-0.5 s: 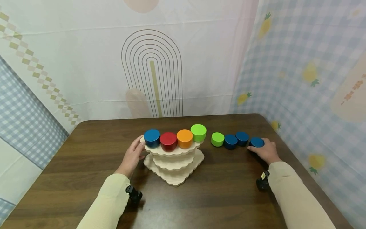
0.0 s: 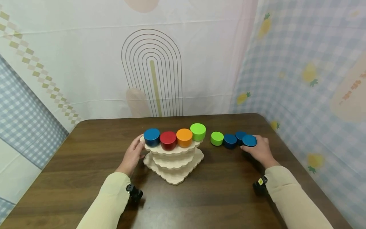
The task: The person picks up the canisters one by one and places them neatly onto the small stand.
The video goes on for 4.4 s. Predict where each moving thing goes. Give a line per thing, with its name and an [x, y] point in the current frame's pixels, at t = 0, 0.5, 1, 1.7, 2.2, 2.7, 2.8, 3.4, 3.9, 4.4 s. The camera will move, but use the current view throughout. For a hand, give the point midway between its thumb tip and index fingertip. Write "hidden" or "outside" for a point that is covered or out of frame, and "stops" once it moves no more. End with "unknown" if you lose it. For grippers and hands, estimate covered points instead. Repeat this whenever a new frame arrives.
blue round canister: [249, 142] [235, 144] [219, 149] [203, 154] [200, 153] [197, 153] [195, 153] [191, 154] stops
right hand: [248, 142] [235, 143] [219, 149] [202, 155] [198, 153] [195, 153] [194, 152] [190, 152] [190, 153] [200, 151]

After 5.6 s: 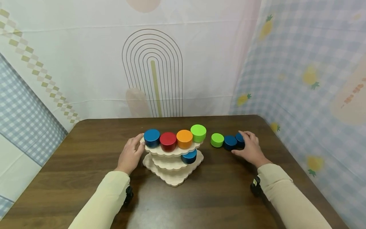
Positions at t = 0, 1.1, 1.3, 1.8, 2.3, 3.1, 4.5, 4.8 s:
blue round canister: [240, 140] [241, 139] [241, 139] [241, 139] [245, 139] [243, 141] [217, 156] [208, 161]
right hand: [237, 141] [243, 139] [242, 139] [243, 139] [245, 139] [242, 141] [216, 155] [207, 160]

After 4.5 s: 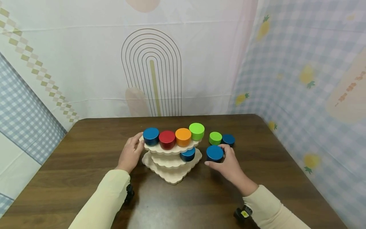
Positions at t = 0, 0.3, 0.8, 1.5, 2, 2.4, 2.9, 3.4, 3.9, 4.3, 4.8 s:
blue round canister: [215, 154] [206, 159] [193, 164] [179, 166] [172, 167] [167, 166] [166, 164] [166, 164] [167, 164] [165, 161] [164, 158]
right hand: [214, 153] [205, 158] [192, 163] [178, 166] [170, 167] [167, 167] [166, 164] [166, 164] [166, 164] [168, 163] [170, 160]

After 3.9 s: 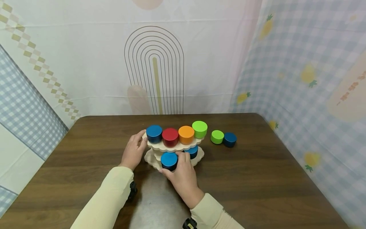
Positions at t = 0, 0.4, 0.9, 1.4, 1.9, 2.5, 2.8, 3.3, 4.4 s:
right hand: [169, 162] [171, 160] [173, 158] [173, 158] [186, 154] [203, 147] [211, 143] [221, 137] [230, 137]

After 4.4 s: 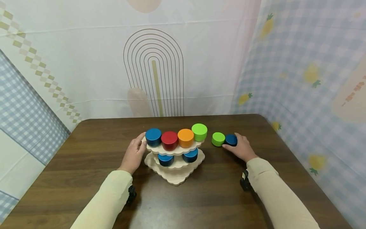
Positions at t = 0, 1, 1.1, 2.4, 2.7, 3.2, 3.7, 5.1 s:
blue round canister: [231, 141] [232, 140] [232, 139] [215, 153] [209, 155] [203, 156] [201, 157] [196, 162]
right hand: [231, 139] [232, 139] [231, 139] [214, 151] [207, 154] [201, 158] [199, 159] [202, 157]

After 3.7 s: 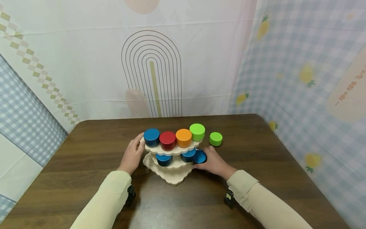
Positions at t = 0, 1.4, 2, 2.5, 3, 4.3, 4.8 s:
right hand: [197, 158] [200, 156] [211, 146] [218, 137] [217, 136] [216, 140] [217, 143]

